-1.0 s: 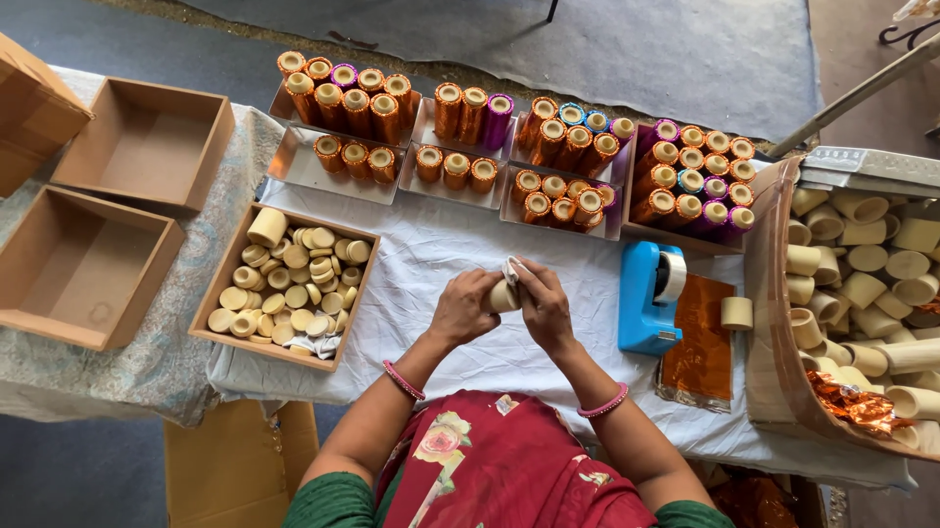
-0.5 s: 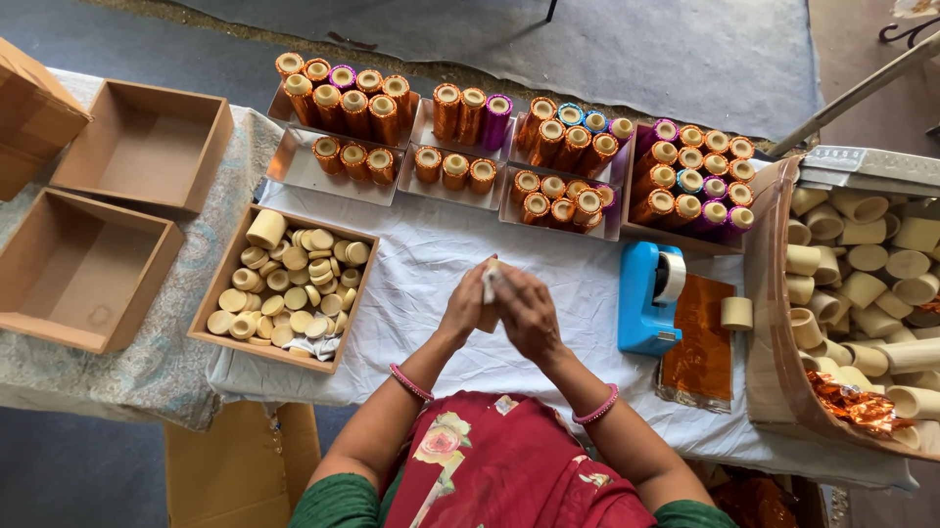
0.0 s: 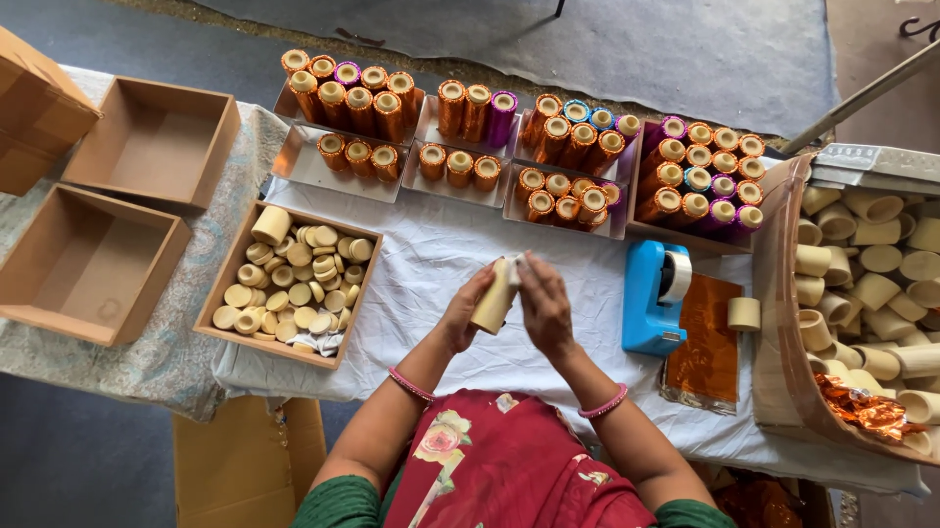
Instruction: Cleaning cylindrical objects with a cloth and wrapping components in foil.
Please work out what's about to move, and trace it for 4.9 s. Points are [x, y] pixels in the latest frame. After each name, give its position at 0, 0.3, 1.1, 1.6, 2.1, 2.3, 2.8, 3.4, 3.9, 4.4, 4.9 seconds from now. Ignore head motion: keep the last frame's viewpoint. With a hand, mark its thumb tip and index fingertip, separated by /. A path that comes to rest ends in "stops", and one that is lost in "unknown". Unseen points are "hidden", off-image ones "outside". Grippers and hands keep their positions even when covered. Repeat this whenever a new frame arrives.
cream cylindrical tube: [495, 298] [500, 317] [496, 303] [496, 297] [488, 295] [508, 300] [517, 270] [480, 271] [477, 268] [500, 281] [531, 290]
white cleaning cloth: [514, 273] [512, 282] [513, 284] [493, 296] [467, 315] [587, 317] [719, 305] stops
crinkled orange and silver foil sheet: hidden hidden hidden hidden [809, 465] [809, 465] [809, 465] [847, 423] [923, 444] outside [646, 265]
left hand: [489, 273]/[502, 260] [504, 291]/[514, 280] [486, 286]/[498, 267] [477, 277]/[493, 265] [474, 276]/[487, 265] [504, 283]/[506, 272] [526, 288]/[515, 243] [486, 289]/[478, 249] [481, 284]/[477, 248] [498, 296]/[501, 257] [546, 294]/[530, 268]
right hand: [516, 293]/[515, 270] [507, 301]/[509, 276] [496, 329]/[493, 293] [496, 313]/[494, 287] [479, 347]/[475, 317] [581, 333]/[568, 316] [725, 367]/[750, 348] [772, 436]/[826, 456] [783, 448]/[800, 453] [781, 385]/[801, 380] [565, 333]/[564, 326]

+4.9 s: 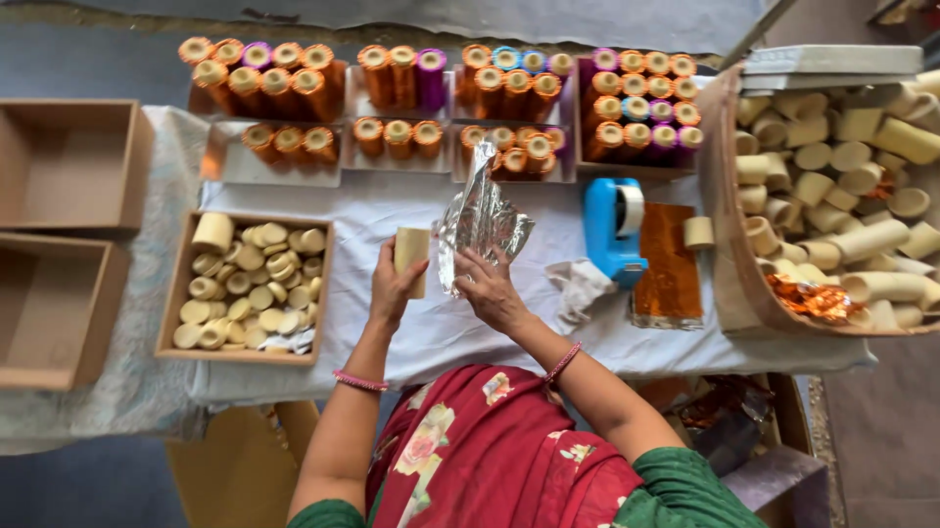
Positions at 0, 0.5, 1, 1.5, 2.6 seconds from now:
cream cylindrical tube: [411, 260] [433, 260] [428, 267] [412, 269] [411, 263]
white cleaning cloth: [579, 289] [579, 289] [579, 289] [405, 258] [438, 253]
crinkled orange and silver foil sheet: [482, 220] [438, 269] [415, 271] [408, 265] [409, 255]
left hand: [426, 260]/[404, 236] [447, 271]/[418, 243] [431, 288]/[419, 247] [418, 283]/[385, 238] [372, 236]/[349, 222]
right hand: [462, 289]/[458, 283] [462, 293]/[461, 267] [533, 277]/[509, 244] [431, 259]/[418, 252] [410, 314]/[385, 282]

